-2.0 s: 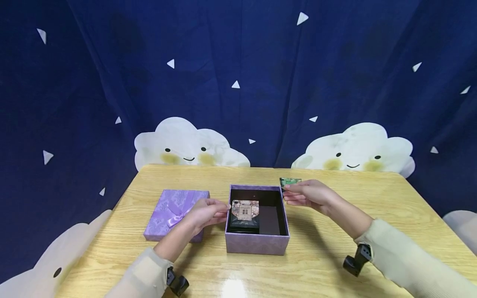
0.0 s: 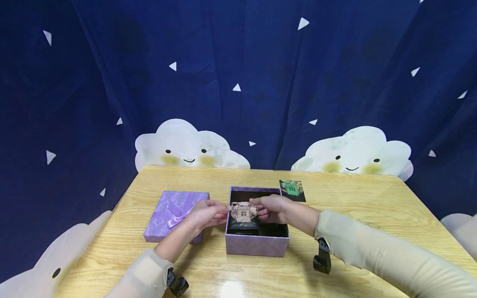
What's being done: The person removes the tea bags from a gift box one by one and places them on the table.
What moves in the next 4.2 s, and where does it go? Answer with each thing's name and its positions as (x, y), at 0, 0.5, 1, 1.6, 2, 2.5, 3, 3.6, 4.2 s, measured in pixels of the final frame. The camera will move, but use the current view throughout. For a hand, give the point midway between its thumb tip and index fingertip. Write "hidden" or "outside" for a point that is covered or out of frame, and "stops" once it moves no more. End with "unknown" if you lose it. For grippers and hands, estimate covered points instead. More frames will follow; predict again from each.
pink and black tea bag: (244, 215) (241, 213) (236, 211) (237, 209) (241, 205) (251, 208) (258, 211) (270, 205) (292, 197)
right hand: (251, 204) (250, 198) (241, 199) (242, 203) (249, 200) (259, 202) (266, 206) (278, 203) (300, 197)

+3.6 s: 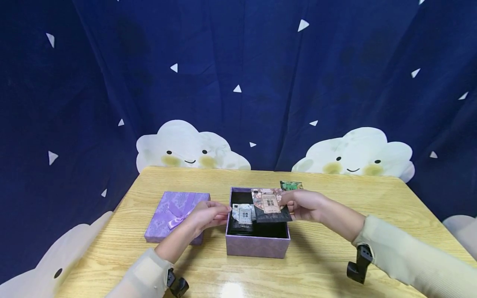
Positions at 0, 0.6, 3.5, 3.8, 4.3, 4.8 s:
pink and black tea bag: (271, 205) (292, 197) (321, 190) stops
right hand: (279, 203) (300, 198) (329, 185) (329, 186) (329, 191) (329, 192)

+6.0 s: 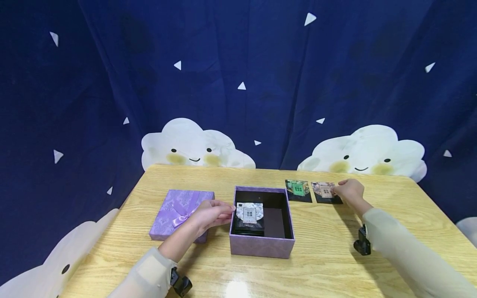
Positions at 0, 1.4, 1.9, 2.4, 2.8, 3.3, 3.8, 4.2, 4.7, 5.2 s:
right hand: (337, 188) (322, 190) (312, 189) (298, 187) (287, 185) (271, 189) (258, 201) (259, 205) (256, 207) (258, 202)

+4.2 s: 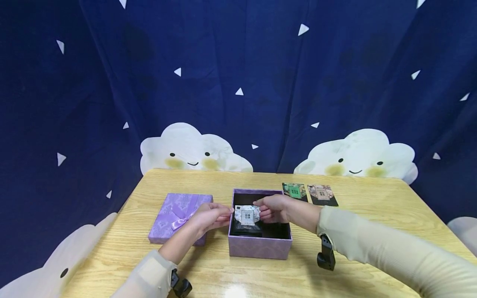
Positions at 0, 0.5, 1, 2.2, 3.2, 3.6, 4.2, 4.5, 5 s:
white and black tea bag: (247, 219) (246, 219) (246, 218) (246, 218) (239, 211) (240, 208) (247, 207) (253, 208) (259, 203)
right hand: (257, 206) (254, 209) (256, 204) (255, 206) (241, 204) (244, 208) (253, 206) (260, 207) (266, 201)

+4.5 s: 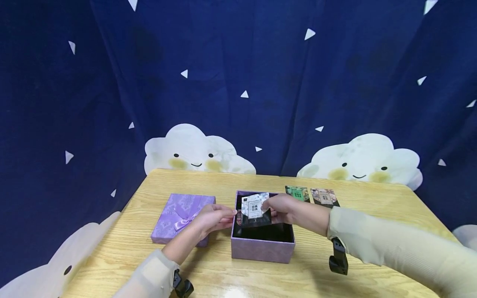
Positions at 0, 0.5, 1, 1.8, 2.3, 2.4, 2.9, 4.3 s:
white and black tea bag: (256, 210) (262, 205) (273, 196) (300, 195) (306, 207) (306, 209) (304, 218) (303, 221)
right hand: (263, 209) (269, 204) (279, 195) (305, 193) (312, 205) (312, 209) (309, 217) (310, 221)

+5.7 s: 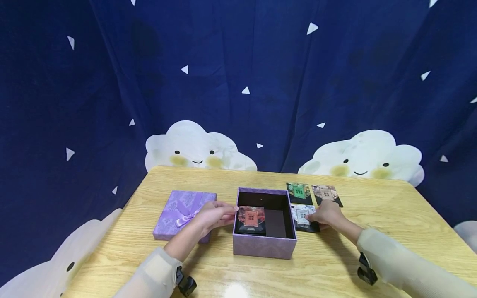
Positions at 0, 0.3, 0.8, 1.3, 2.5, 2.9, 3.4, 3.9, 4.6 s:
red and black tea bag: (251, 219) (251, 219) (251, 219) (251, 219) (251, 219) (251, 219) (251, 219) (249, 217) (244, 213)
right hand: (314, 219) (314, 220) (310, 208) (303, 194) (268, 189) (261, 198) (261, 208) (260, 204) (251, 201)

